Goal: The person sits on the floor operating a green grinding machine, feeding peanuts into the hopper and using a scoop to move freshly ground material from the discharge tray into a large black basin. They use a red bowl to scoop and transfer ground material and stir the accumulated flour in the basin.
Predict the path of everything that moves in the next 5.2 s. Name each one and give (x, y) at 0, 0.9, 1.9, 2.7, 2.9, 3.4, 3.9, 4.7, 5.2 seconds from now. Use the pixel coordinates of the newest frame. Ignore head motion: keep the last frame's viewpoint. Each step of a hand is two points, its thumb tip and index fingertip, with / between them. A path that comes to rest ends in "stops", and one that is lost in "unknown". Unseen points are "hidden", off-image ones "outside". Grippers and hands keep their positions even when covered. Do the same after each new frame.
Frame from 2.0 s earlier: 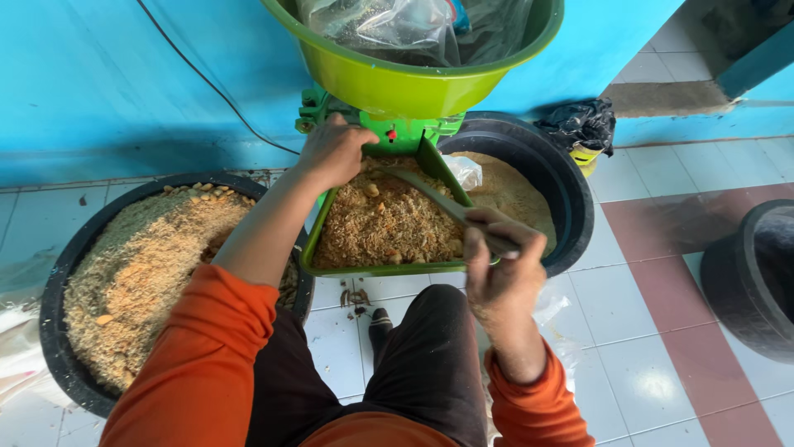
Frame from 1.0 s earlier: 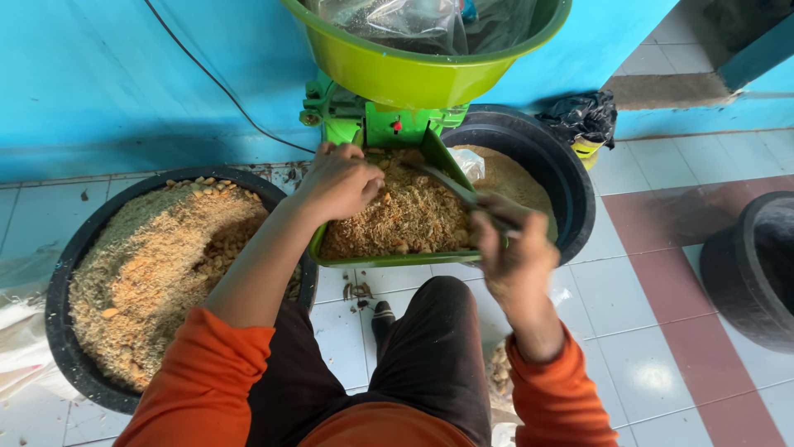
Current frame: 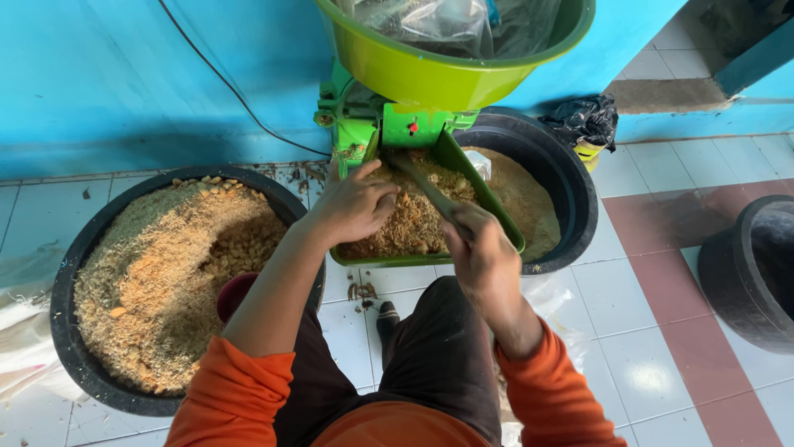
wooden spatula: (433, 194) (457, 189) (453, 183) (456, 189) (452, 191) (442, 191) (463, 197) (440, 186) (455, 189)
right hand: (444, 228)/(465, 217) (475, 218)/(487, 213) (467, 207)/(477, 201) (486, 221)/(498, 218) (477, 218)/(491, 216) (458, 224)/(470, 220) (505, 229)/(520, 228) (455, 214)/(463, 211) (482, 210)/(492, 205)

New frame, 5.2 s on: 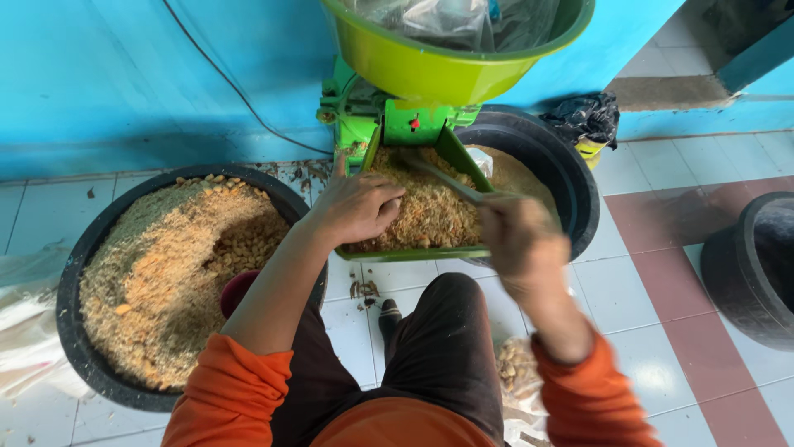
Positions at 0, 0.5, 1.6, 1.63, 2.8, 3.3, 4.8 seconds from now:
wooden spatula: (457, 185) (481, 174) (455, 180) (452, 179) (482, 189) (454, 184) (447, 179)
right hand: (483, 206)/(494, 200) (512, 178)/(526, 174) (474, 212)/(479, 205) (471, 210)/(476, 202) (518, 202)/(531, 200) (469, 218)/(481, 215) (465, 209)/(473, 210)

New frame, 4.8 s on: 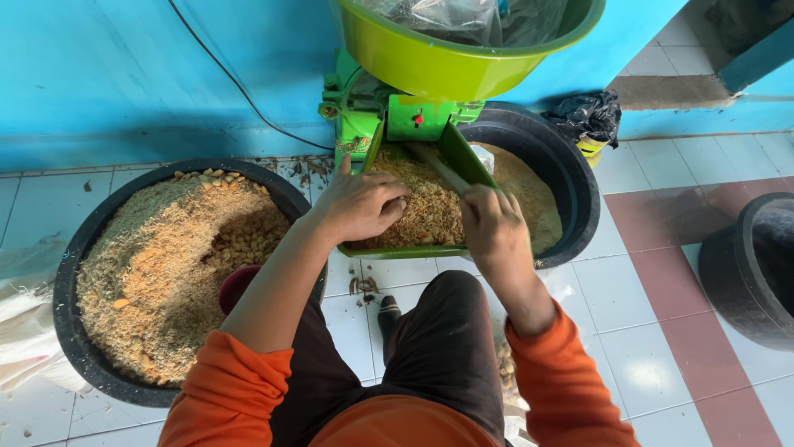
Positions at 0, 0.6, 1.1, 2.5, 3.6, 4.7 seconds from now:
wooden spatula: (450, 176) (547, 191) (473, 182) (458, 181) (437, 194) (433, 185)
left hand: (400, 206)/(402, 198) (411, 212)/(403, 193) (408, 209)/(401, 196) (390, 201)/(383, 196) stops
right hand: (468, 207)/(476, 207) (585, 186)/(608, 179) (502, 207)/(508, 210) (484, 204)/(493, 200) (465, 226)/(476, 224) (450, 222)/(455, 215)

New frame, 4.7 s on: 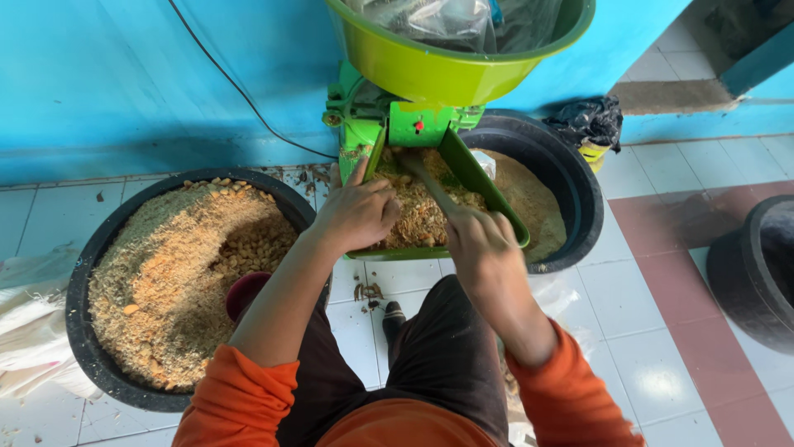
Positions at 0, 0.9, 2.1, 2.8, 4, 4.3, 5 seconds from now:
wooden spatula: (434, 189) (473, 186) (499, 191) (448, 196) (436, 182) (482, 187) (446, 182)
left hand: (394, 204)/(389, 196) (399, 191)/(383, 203) (399, 211)/(390, 210) (394, 216)/(391, 209) (396, 216)/(390, 216) (400, 218)/(397, 216) (397, 220)/(400, 207)
right hand: (451, 225)/(456, 218) (502, 216)/(503, 208) (551, 221)/(555, 207) (466, 228)/(468, 222) (454, 218)/(455, 211) (523, 209)/(524, 202) (465, 219)/(466, 215)

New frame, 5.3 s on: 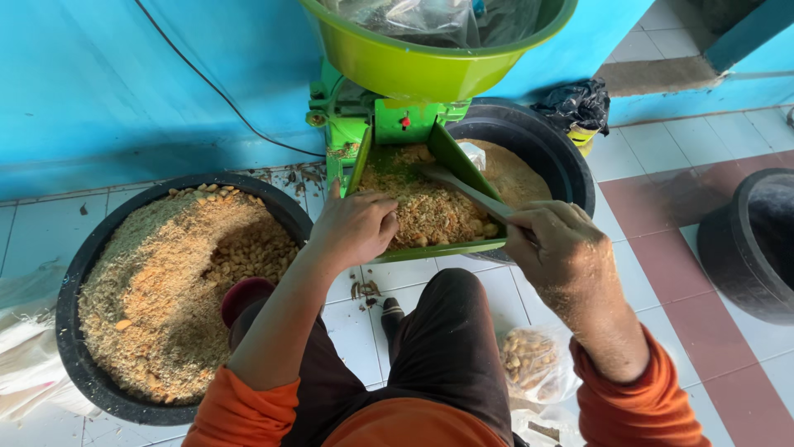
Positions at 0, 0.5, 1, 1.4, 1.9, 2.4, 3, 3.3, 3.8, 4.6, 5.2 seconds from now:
wooden spatula: (479, 197) (449, 179) (442, 169) (439, 167) (484, 175) (475, 197) (580, 209) (539, 205) (452, 183) (389, 284) (328, 340)
left hand: (391, 218)/(393, 205) (389, 219)/(390, 204) (388, 217)/(390, 205) (386, 219)/(387, 210) (382, 212)/(383, 201) (372, 208)/(374, 199) (424, 229)/(434, 224) (393, 246)/(400, 226) (352, 215)/(348, 176) (260, 318)/(258, 323) (251, 317)/(250, 321)
right hand: (505, 222)/(508, 214) (474, 213)/(475, 205) (458, 196)/(460, 189) (447, 193)/(448, 187) (561, 207)/(563, 196) (540, 213)/(540, 206) (686, 276)/(677, 276) (643, 262)/(634, 260) (527, 217)/(528, 208) (456, 291)/(446, 267) (351, 346)/(345, 335)

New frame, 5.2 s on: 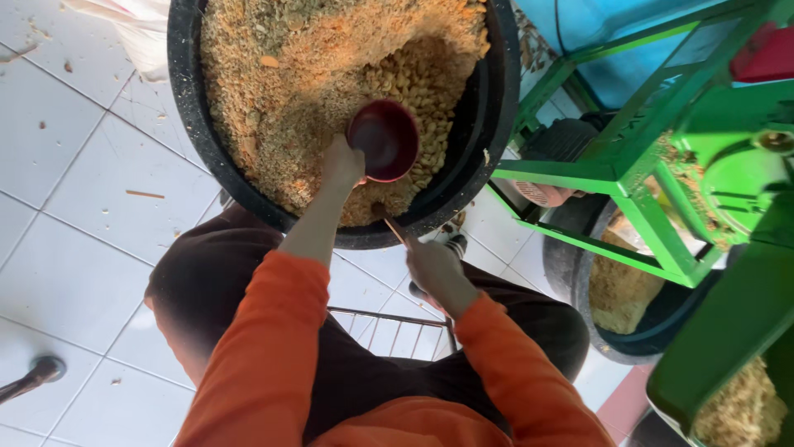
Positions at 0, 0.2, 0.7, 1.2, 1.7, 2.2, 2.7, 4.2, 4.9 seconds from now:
wooden spatula: (396, 230) (378, 221) (406, 201) (366, 199) (386, 216) (360, 182) (359, 190) (361, 181) (406, 213)
dark red bowl: (382, 142) (377, 125) (370, 103) (357, 86) (344, 81) (334, 71) (338, 75) (299, 88) (304, 80)
left hand: (360, 146)/(352, 144) (340, 144)/(331, 144) (319, 125)/(312, 129) (302, 112)/(295, 120) (287, 110)/(279, 116) (278, 104)/(270, 112) (281, 106)/(274, 111) (248, 113)/(235, 114) (253, 106)/(241, 103)
right hand: (409, 257)/(411, 240) (385, 238)/(384, 213) (405, 220)/(411, 195) (356, 195)/(365, 194) (385, 222)/(385, 207) (365, 189)/(361, 171) (373, 212)/(371, 197) (362, 182)/(361, 164) (433, 226)/(418, 219)

